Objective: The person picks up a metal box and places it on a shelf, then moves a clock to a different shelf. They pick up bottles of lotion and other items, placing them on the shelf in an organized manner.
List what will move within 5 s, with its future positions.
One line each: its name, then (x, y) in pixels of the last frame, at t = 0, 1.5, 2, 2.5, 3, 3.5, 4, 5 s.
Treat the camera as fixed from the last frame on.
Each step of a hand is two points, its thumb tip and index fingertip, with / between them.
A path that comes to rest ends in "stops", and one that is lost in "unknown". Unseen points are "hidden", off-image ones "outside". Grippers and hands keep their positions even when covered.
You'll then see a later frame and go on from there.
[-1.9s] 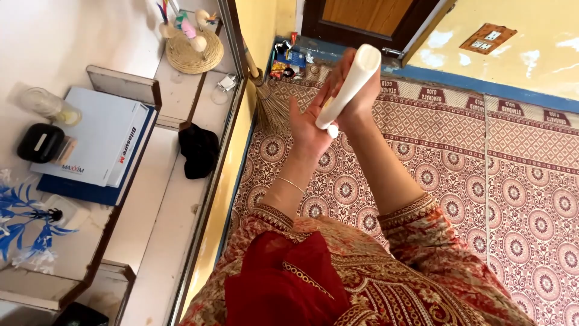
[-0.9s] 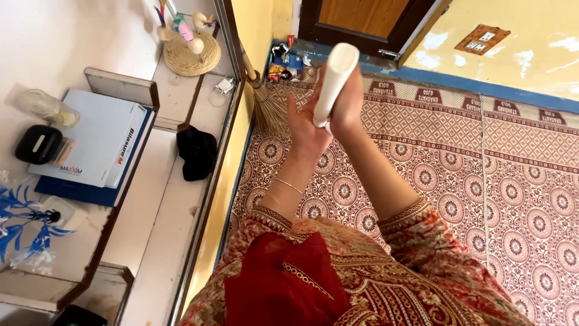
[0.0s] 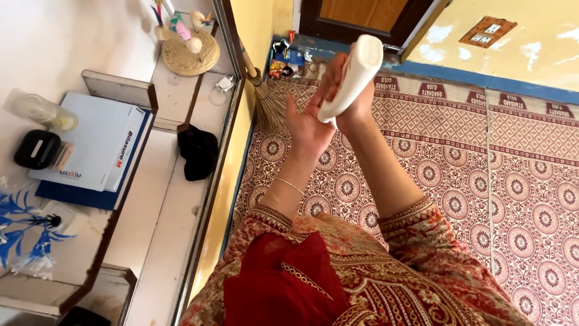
white lotion bottle: (352, 80) (326, 72) (309, 17) stops
left hand: (284, 98)/(329, 83) (312, 53)/(314, 56) (291, 15)/(293, 15) outside outside outside outside outside
right hand: (355, 50)/(340, 79) (332, 61)/(333, 69) (299, 17)/(296, 21) outside outside outside outside outside

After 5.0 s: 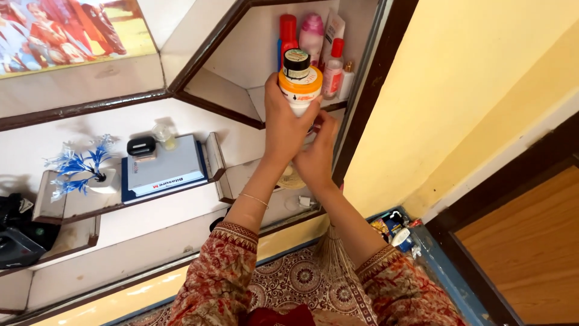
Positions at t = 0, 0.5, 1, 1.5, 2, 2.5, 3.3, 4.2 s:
white tub with yellow lid, topped by a small black-lidded jar: (299, 91) (293, 120) (278, 145) (243, 160) (233, 182) (244, 166) (234, 177) (193, 229)
pair of spray cans, red-blue and pink: (300, 43) (300, 43) (300, 43) (300, 43) (300, 43) (295, 60) (287, 63) (255, 142)
left hand: (323, 101)/(283, 72) (309, 142)/(277, 108) (296, 163)/(252, 133) (260, 185)/(212, 160) (256, 192)/(209, 171) (270, 174)/(227, 151) (265, 180)/(217, 160) (216, 244)/(159, 242)
right hand: (284, 136)/(315, 110) (282, 117)/(303, 73) (264, 143)/(287, 109) (221, 174)/(232, 140) (250, 131)/(263, 111) (274, 84)/(310, 68) (269, 83)/(302, 64) (232, 148)/(264, 124)

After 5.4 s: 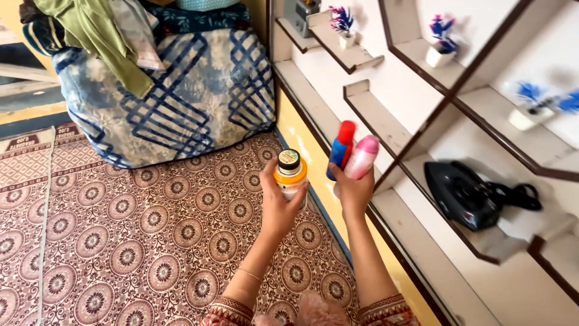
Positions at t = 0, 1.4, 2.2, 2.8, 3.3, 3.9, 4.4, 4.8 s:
white tub with yellow lid, topped by a small black-lidded jar: (291, 179) (263, 36) outside outside outside outside outside outside
pair of spray cans, red-blue and pink: (351, 158) (294, 11) outside outside outside stops
left hand: (308, 185)/(276, 158) (270, 23)/(250, 3) outside outside outside outside outside outside
right hand: (328, 169)/(354, 160) (277, 20)/(296, 20) outside outside outside outside outside outside

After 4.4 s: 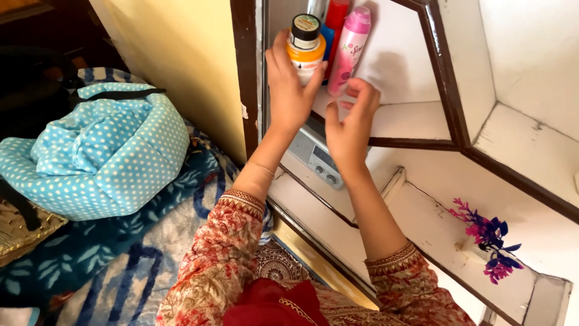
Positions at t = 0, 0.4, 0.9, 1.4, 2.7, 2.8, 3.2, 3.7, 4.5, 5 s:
white tub with yellow lid, topped by a small black-lidded jar: (305, 57) (298, 49) (289, 52) (289, 52) hidden hidden hidden hidden hidden hidden
left hand: (326, 63)/(286, 32) (319, 58)/(271, 27) (296, 103)/(276, 86) (272, 126)/(268, 111) outside outside outside outside unknown
right hand: (332, 108)/(348, 80) (298, 104)/(313, 82) (282, 92)/(307, 76) (284, 93)/(303, 78) outside outside outside unknown

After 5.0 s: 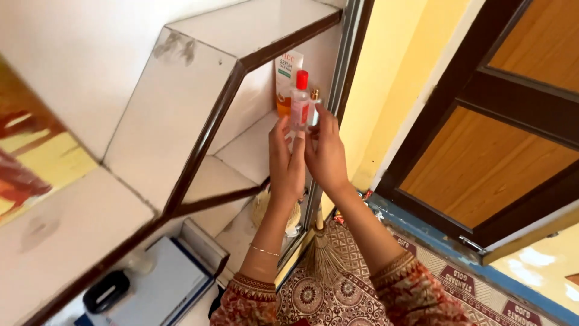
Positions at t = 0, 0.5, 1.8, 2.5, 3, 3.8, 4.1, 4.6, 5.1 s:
small white perfume bottle with gold top: (313, 109) (310, 122) (440, 261) (430, 256) (371, 248) hidden hidden hidden hidden
small clear bottle with red cap: (299, 102) (299, 102) (299, 102) (299, 102) (299, 102) (299, 102) (260, 142) (226, 161) (246, 171)
white face wash tube with orange cap: (287, 81) (287, 81) (287, 81) (287, 81) (287, 81) (287, 81) (287, 81) (268, 106) (262, 111)
left hand: (302, 134)/(288, 118) (294, 142)/(282, 123) (423, 216)/(411, 209) (422, 213)/(412, 206) (376, 239)/(365, 237) (274, 198)/(262, 191) (260, 189)/(231, 173) (223, 178)/(236, 161) (250, 192)/(251, 170)
right hand: (307, 135)/(317, 106) (308, 118)/(312, 109) (455, 229)/(425, 259) (438, 216)/(419, 251) (378, 244)/(372, 247) (269, 192)/(273, 163) (252, 177)/(267, 146) (260, 150)/(281, 121) (259, 144)/(267, 126)

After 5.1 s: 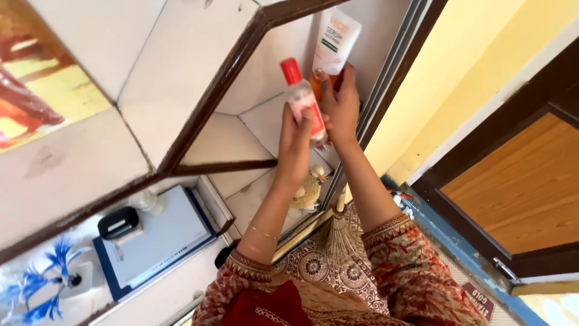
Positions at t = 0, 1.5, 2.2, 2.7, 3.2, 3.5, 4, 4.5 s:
small clear bottle with red cap: (304, 103) outside hidden hidden hidden hidden hidden hidden
white face wash tube with orange cap: (332, 53) outside hidden hidden hidden hidden hidden hidden
left hand: (309, 113)/(313, 97) outside unknown
right hand: (324, 78)/(336, 62) outside unknown

